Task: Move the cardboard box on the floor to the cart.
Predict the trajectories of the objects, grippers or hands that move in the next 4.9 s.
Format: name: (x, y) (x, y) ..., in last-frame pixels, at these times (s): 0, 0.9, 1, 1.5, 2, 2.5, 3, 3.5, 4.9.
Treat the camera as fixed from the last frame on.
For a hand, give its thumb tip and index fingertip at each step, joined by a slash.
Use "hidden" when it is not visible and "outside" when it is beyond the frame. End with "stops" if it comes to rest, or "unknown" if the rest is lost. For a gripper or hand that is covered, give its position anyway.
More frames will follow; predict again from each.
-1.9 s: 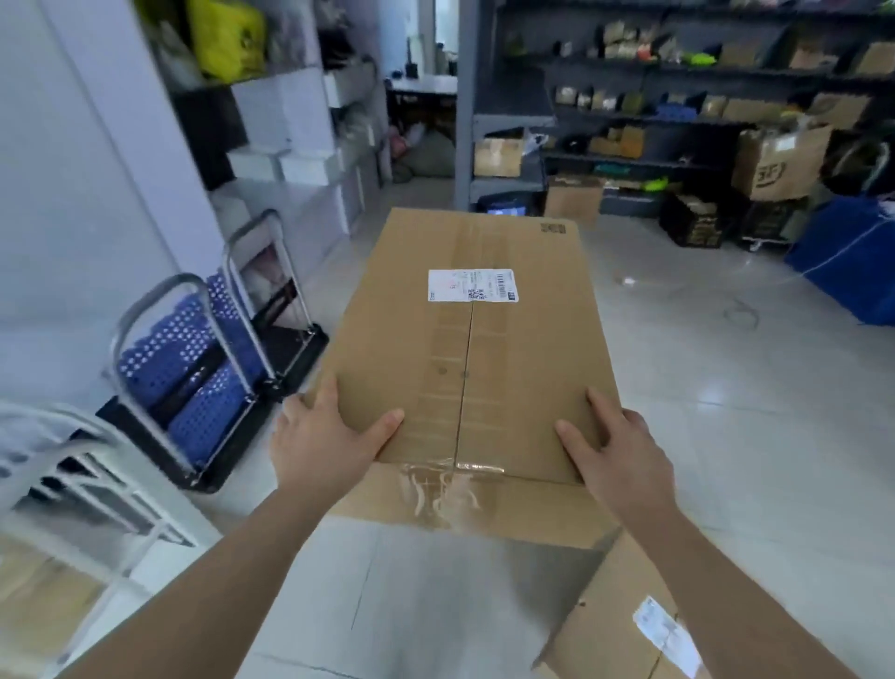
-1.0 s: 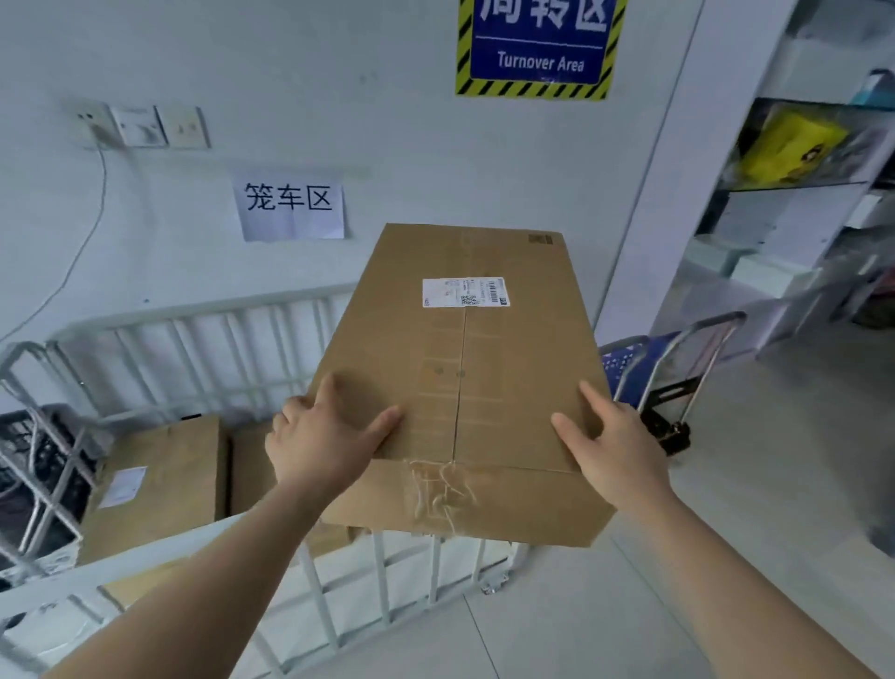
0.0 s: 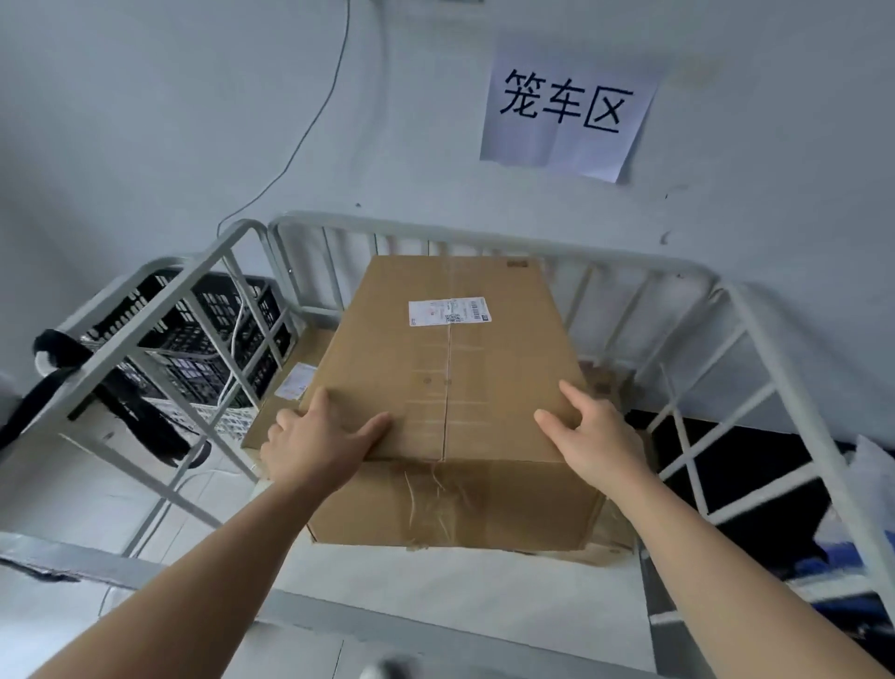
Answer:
large flat cardboard box with white label: (447, 385) (428, 403) (429, 403) (433, 410) (435, 412) (428, 417) stops
left hand: (391, 410)/(328, 395) (390, 415)/(358, 403) (392, 422)/(361, 409) (395, 459)/(363, 429) (397, 469)/(365, 439) (406, 440)/(399, 431) (488, 387)/(481, 373) (639, 603)/(650, 548) unknown
right hand: (539, 407)/(560, 377) (477, 420)/(496, 406) (475, 427)/(496, 412) (469, 462)/(493, 442) (470, 469)/(490, 448) (481, 444)/(491, 433) (560, 400)/(570, 394) outside unknown

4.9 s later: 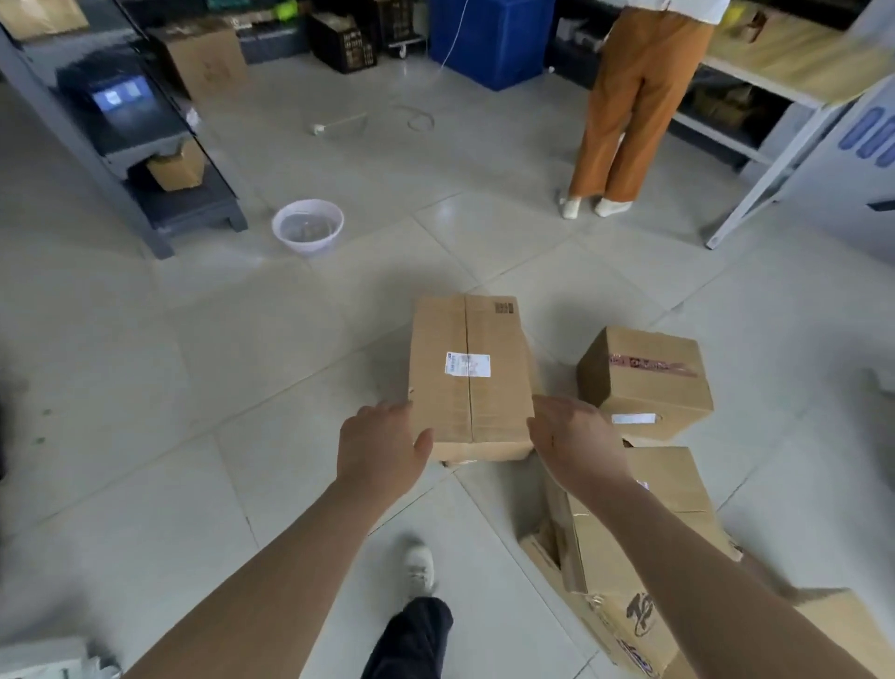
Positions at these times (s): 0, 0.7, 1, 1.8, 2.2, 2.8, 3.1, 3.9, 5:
deep cardboard box with white label and dented edge: (470, 375) (470, 375) (470, 375) (468, 365) (451, 362) (367, 315) (252, 311) hidden hidden
left hand: (431, 421)/(412, 407) (440, 397)/(423, 383) (440, 413)/(420, 393) (443, 410)/(418, 388) (422, 383)/(397, 369) (335, 358)/(292, 353) (219, 388)/(142, 397) unknown
right hand: (538, 415)/(540, 422) (504, 394)/(509, 383) (500, 409)/(508, 392) (500, 404)/(518, 388) (489, 377)/(506, 366) (429, 314)/(441, 293) (338, 292)/(343, 260) unknown

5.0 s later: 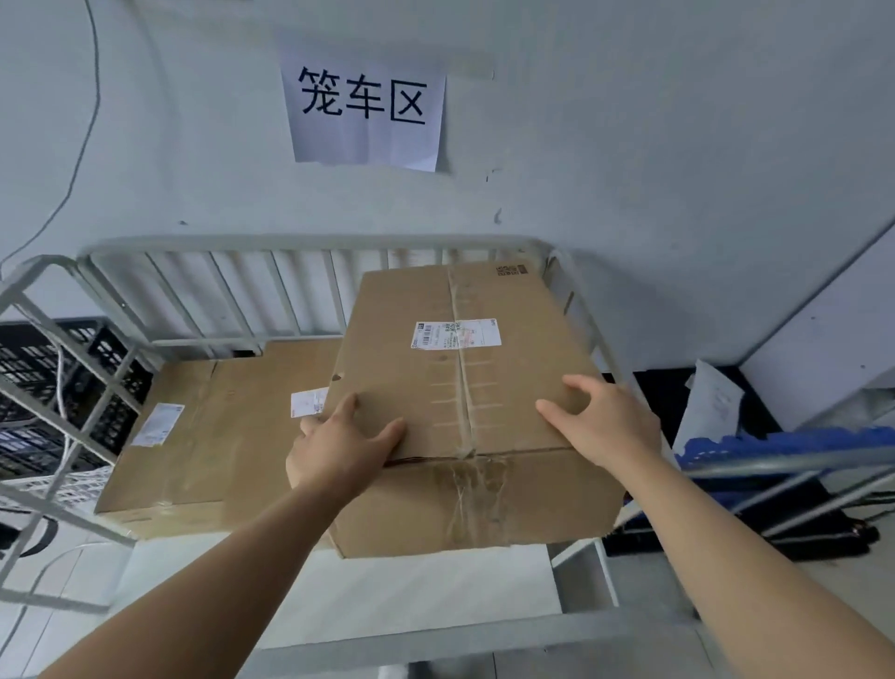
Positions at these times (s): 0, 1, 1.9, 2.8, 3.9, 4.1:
deep cardboard box with white label and dented edge: (464, 392) (473, 373) (466, 391) (474, 368) hidden hidden
left hand: (400, 413)/(357, 390) (442, 416)/(407, 398) (434, 458)/(404, 430) (540, 372)/(530, 354) unknown
right hand: (538, 397)/(563, 372) (519, 407)/(535, 392) (508, 447)/(525, 424) (590, 384)/(605, 374) unknown

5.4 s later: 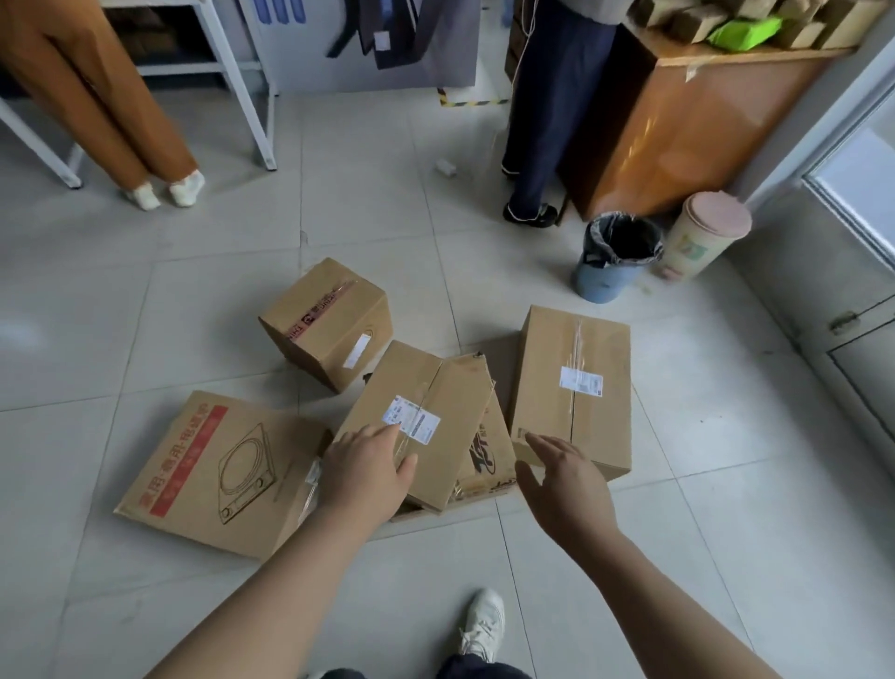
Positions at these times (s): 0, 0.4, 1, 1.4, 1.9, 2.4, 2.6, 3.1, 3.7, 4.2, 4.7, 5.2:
square cardboard box with CHANDO tape: (417, 420) (417, 420) (416, 421) (417, 419) (381, 392) (241, 450) (75, 629) hidden hidden hidden hidden hidden
left hand: (411, 449)/(394, 434) (392, 436)/(375, 415) (373, 451)/(352, 417) (383, 449)/(355, 410) (358, 438)/(309, 415) (251, 542)/(129, 573) outside unknown
right hand: (518, 457)/(525, 426) (473, 446)/(473, 424) (430, 469)/(454, 445) (429, 463)/(455, 438) (413, 419)/(435, 385) (325, 455)/(322, 381) (208, 590)/(189, 477) unknown

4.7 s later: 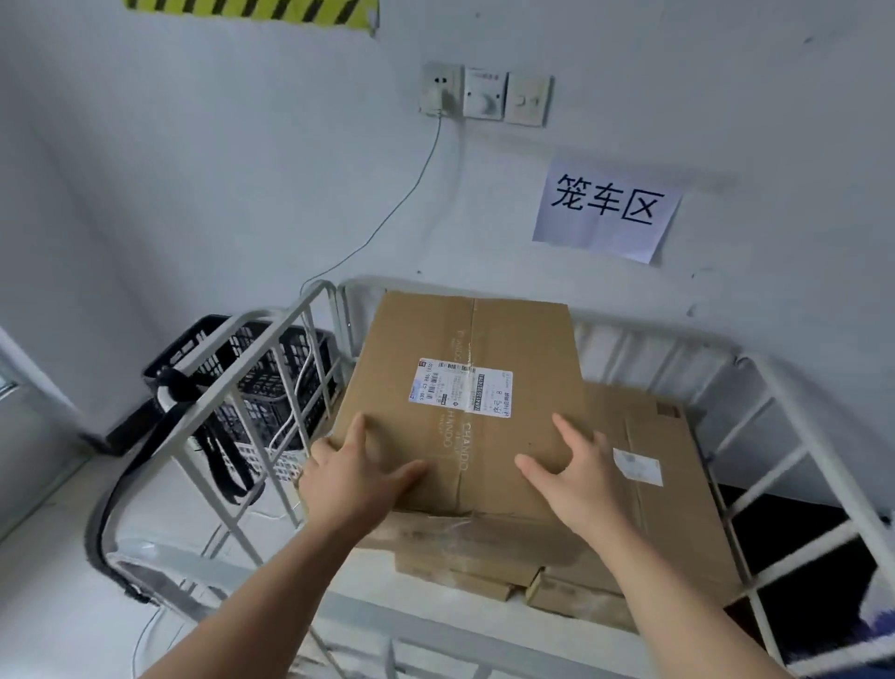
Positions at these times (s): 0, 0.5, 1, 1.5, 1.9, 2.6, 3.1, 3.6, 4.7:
square cardboard box with CHANDO tape: (461, 417) (379, 388) (371, 379) (370, 397) (373, 400) (370, 401) (370, 401) (370, 401) hidden
left hand: (429, 457)/(362, 411) (340, 398)/(301, 375) (344, 383)/(310, 367) (343, 403)/(320, 386) (343, 421)/(325, 394) (349, 392)/(346, 382) (398, 384)/(394, 376) (620, 667)/(636, 619) unknown
right hand: (517, 455)/(554, 411) (407, 402)/(442, 380) (395, 387)/(422, 374) (389, 404)/(415, 395) (387, 421)/(413, 403) (390, 397)/(406, 387) (446, 382)/(462, 376) outside unknown

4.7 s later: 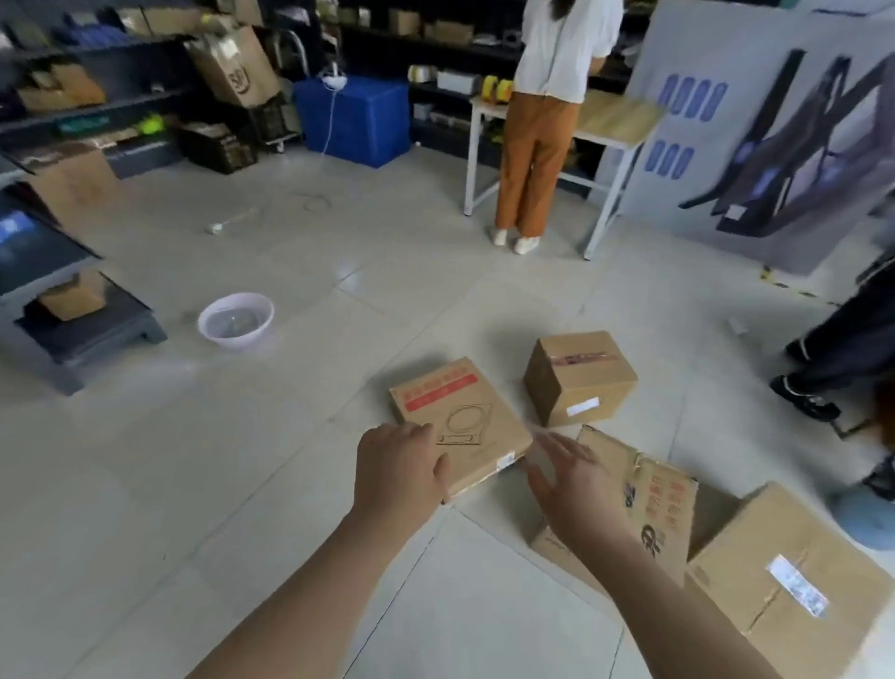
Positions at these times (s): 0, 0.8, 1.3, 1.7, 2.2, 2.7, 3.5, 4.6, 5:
small cardboard box with red printed tape: (580, 375) (580, 375) (580, 375) (580, 375) (581, 374) (582, 376) (582, 282) (326, 360) outside
left hand: (446, 448)/(430, 445) (598, 313)/(581, 312) (586, 284)/(576, 282) (571, 319)/(566, 309) (564, 355)/(563, 334) (567, 363)/(561, 339) (579, 269)/(549, 252) (354, 371)/(250, 423) unknown
right hand: (528, 467)/(535, 437) (669, 341)/(678, 334) (637, 316)/(646, 315) (607, 346)/(615, 347) (576, 376)/(594, 377) (575, 375)/(601, 380) (604, 273)/(628, 265) (394, 328)/(374, 278) outside

